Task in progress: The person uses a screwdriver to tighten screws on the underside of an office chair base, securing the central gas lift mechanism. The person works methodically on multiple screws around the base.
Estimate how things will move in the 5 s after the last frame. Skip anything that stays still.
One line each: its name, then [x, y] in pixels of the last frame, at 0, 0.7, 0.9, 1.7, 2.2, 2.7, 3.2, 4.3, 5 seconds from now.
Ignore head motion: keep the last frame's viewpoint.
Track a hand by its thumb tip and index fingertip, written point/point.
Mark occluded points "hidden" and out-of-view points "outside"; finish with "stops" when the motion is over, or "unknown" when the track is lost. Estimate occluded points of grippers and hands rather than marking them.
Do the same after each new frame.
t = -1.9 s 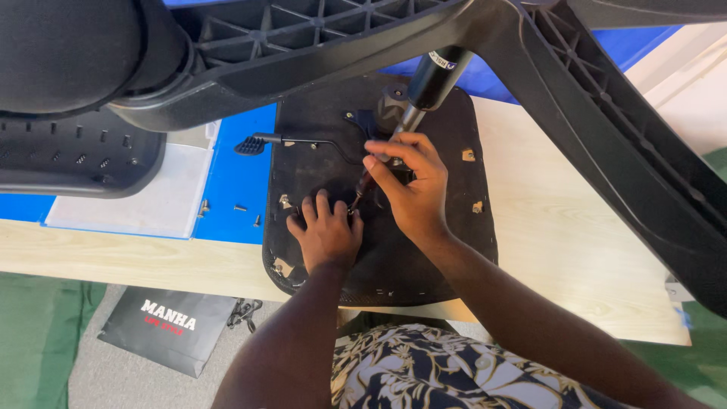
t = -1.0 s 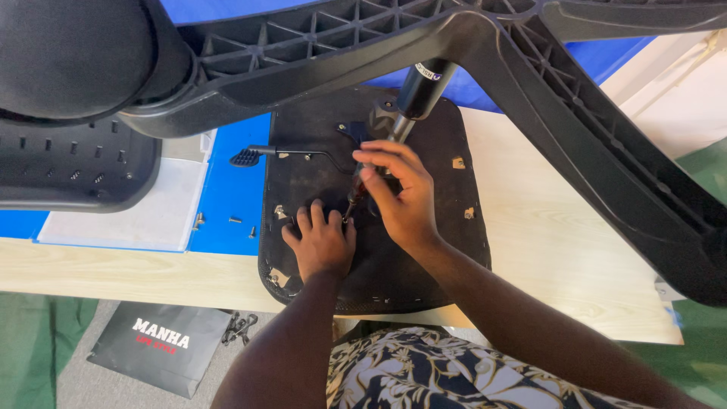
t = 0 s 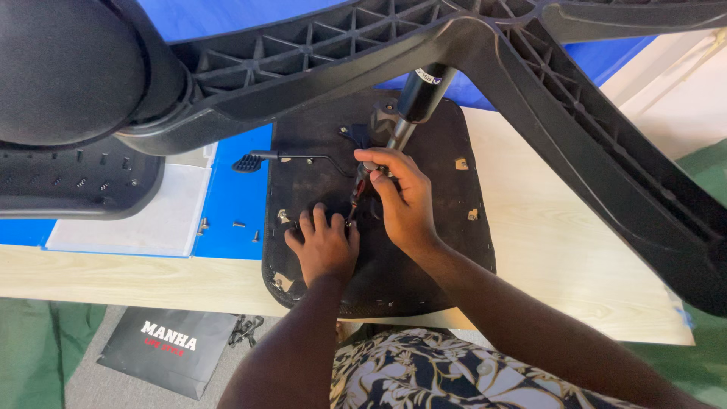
right hand: [373, 170]/[359, 152] [358, 176]/[362, 158] [360, 176]/[362, 154] [381, 170]/[369, 152] [371, 168]/[367, 145] [358, 175]/[358, 151] [352, 176]/[353, 158] [357, 170]/[356, 153] [360, 169]/[358, 149]

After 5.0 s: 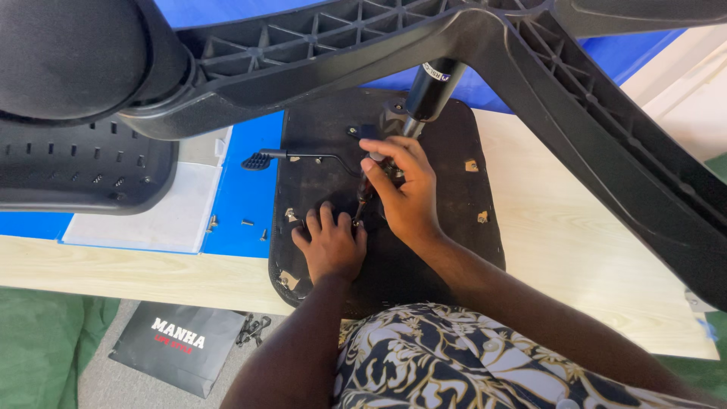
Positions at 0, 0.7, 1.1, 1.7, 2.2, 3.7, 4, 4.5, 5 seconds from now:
right hand: [366, 165]/[365, 146] [378, 160]/[379, 135] [368, 163]/[371, 139] [370, 160]/[370, 141] [372, 158]/[373, 138] [385, 151]/[371, 133] [367, 159]/[366, 134] [376, 156]/[374, 136] [369, 158]/[370, 139]

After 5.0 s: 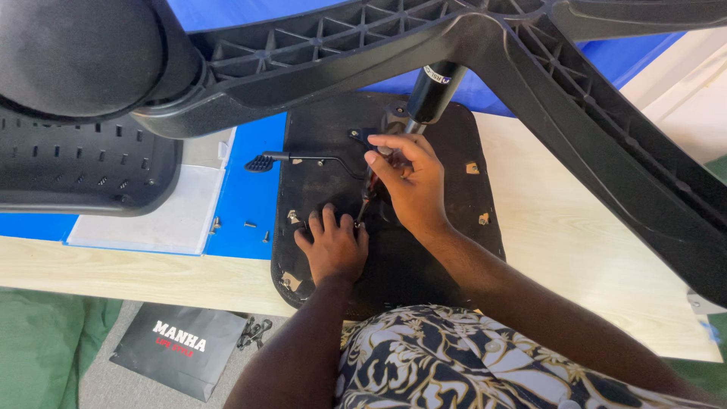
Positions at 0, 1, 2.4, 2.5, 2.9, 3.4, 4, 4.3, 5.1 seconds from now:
red-handled screwdriver: [370, 183] [370, 184] [371, 181] [370, 180] [368, 185] [367, 187] [367, 188] [362, 196] [440, 185]
right hand: [370, 159]/[372, 140] [371, 158]/[369, 144] [381, 154]/[371, 135] [379, 155]/[370, 137] [373, 159]/[373, 133] [362, 165]/[362, 148] [365, 163]/[364, 152] [361, 176]/[365, 154] [456, 166]/[465, 143]

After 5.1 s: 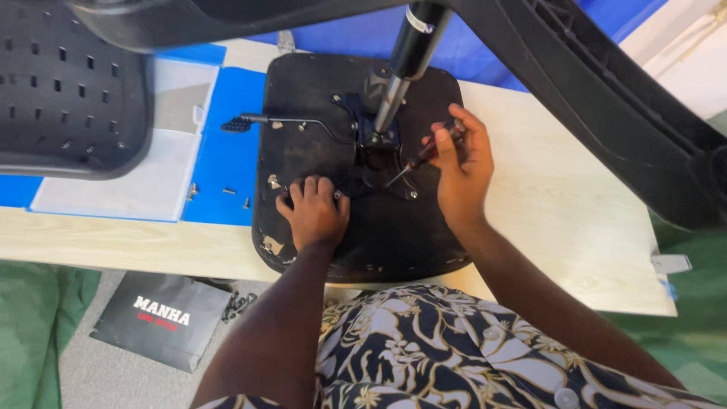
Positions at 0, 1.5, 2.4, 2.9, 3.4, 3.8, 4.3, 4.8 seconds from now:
red-handled screwdriver: [425, 155] [453, 167] [450, 166] [449, 162] [449, 163] [447, 166] [439, 169] [438, 172]
small silver screw: [338, 195] hidden hidden hidden hidden hidden hidden [363, 213]
left hand: [341, 196]/[328, 189] [377, 209]/[369, 180] [410, 223]/[397, 185] [409, 223]/[398, 187] [411, 222]/[400, 186] [411, 223]/[399, 186] [411, 221]/[400, 185] [436, 185]/[429, 175]
right hand: [442, 134]/[452, 109] [447, 165]/[465, 137] [466, 145]/[465, 144] [466, 138]/[464, 140] [471, 124]/[463, 146] [455, 129]/[462, 153] [441, 145]/[455, 164] [437, 145]/[446, 162]

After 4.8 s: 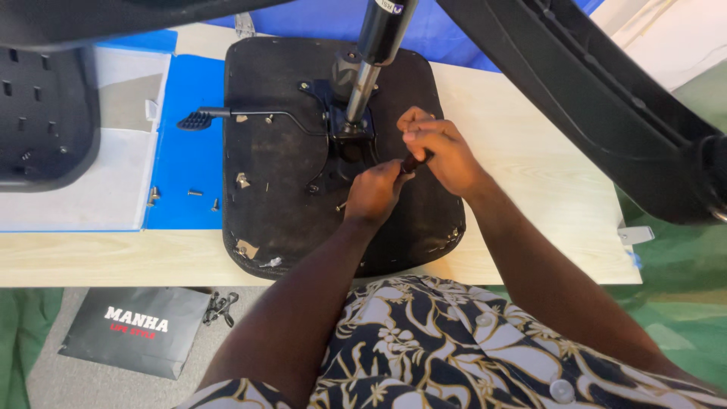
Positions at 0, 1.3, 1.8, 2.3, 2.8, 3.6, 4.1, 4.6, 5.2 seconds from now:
red-handled screwdriver: [412, 162] [418, 149] [421, 156] [413, 165] [411, 163] [408, 160] [410, 152] [414, 152] [411, 158]
left hand: [412, 175]/[405, 165] [414, 175]/[401, 169] [393, 196]/[391, 175] [390, 197]/[387, 188] [391, 205]/[385, 188] stops
right hand: [410, 135]/[420, 152] [440, 99]/[440, 103] [440, 108]/[433, 133] [410, 131]/[430, 155] [401, 130]/[417, 146] [404, 137]/[401, 130] [423, 124]/[414, 112] [423, 130]/[421, 113] [416, 133]/[417, 117]

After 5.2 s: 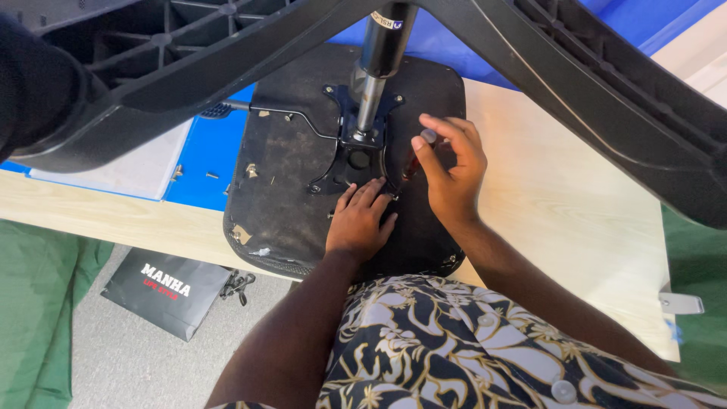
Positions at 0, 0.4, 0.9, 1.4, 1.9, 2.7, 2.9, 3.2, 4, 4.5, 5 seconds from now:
right hand: [420, 141]/[423, 125] [425, 142]/[424, 131] [435, 140]/[427, 128] [433, 141]/[431, 126] [421, 144]/[424, 130] [436, 143]/[431, 125] [425, 146]/[425, 132] [429, 144]/[430, 124] [441, 142]/[430, 127] [436, 142]/[432, 125] [433, 143]/[434, 125]

